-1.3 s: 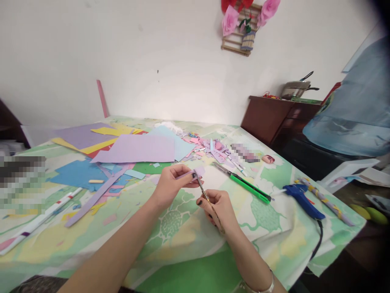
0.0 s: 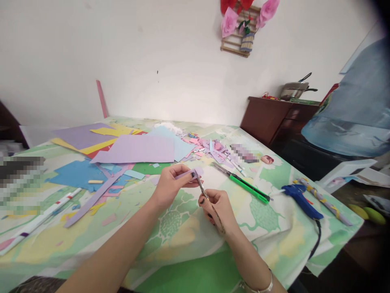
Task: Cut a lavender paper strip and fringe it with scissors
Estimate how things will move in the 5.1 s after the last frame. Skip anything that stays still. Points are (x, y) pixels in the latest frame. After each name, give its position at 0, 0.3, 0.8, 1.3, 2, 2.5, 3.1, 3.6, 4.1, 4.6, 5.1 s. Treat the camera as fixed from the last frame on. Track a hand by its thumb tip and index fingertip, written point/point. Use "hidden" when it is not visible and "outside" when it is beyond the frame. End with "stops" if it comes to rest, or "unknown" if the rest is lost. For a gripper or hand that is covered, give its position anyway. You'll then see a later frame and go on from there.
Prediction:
short lavender paper strip: (190, 173) (189, 174) (190, 173) (189, 173) (189, 173) (189, 173) (189, 174) (189, 173) (190, 173) (190, 173) (182, 166)
left hand: (197, 172)/(194, 176) (197, 172)/(194, 176) (197, 172)/(195, 176) (197, 172)/(195, 176) (197, 173)/(194, 176) (197, 173)/(195, 177) (198, 173)/(196, 177) (197, 173)/(195, 177) (197, 173)/(195, 176) (198, 173)/(195, 177) (189, 165)/(187, 169)

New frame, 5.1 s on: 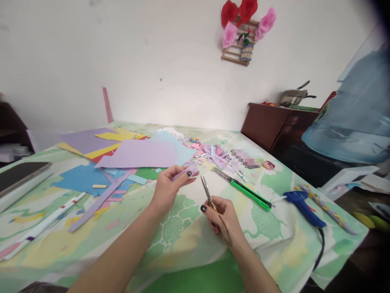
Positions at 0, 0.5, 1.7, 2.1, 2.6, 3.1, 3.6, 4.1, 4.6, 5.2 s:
gold-handled scissors: (213, 206) (223, 173) (221, 167) (210, 179) (204, 183) (208, 185) (206, 186) stops
short lavender paper strip: (185, 172) (201, 173) (193, 164) (186, 162) (183, 164) (187, 170) stops
left hand: (192, 171)/(189, 175) (196, 173)/(187, 178) (189, 167)/(186, 165) (186, 160)/(182, 161) (191, 163)/(187, 167) (197, 169)/(196, 174) stops
right hand: (200, 207)/(206, 213) (212, 172)/(216, 174) (211, 163)/(212, 168) (201, 181)/(200, 183) (197, 184)/(198, 189) (201, 185)/(200, 191) (200, 185)/(192, 189) stops

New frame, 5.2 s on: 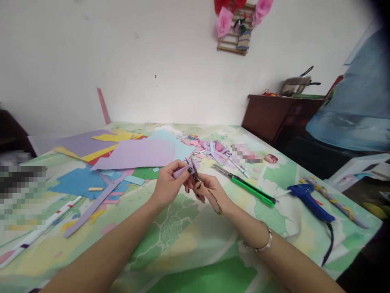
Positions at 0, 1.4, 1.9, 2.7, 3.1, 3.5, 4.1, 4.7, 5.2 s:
right hand: (195, 183)/(190, 190) (190, 182)/(194, 190) (191, 182)/(195, 191) (192, 182)/(192, 190) (191, 183)/(192, 190) (190, 183)/(194, 191) (189, 183)/(196, 192) stops

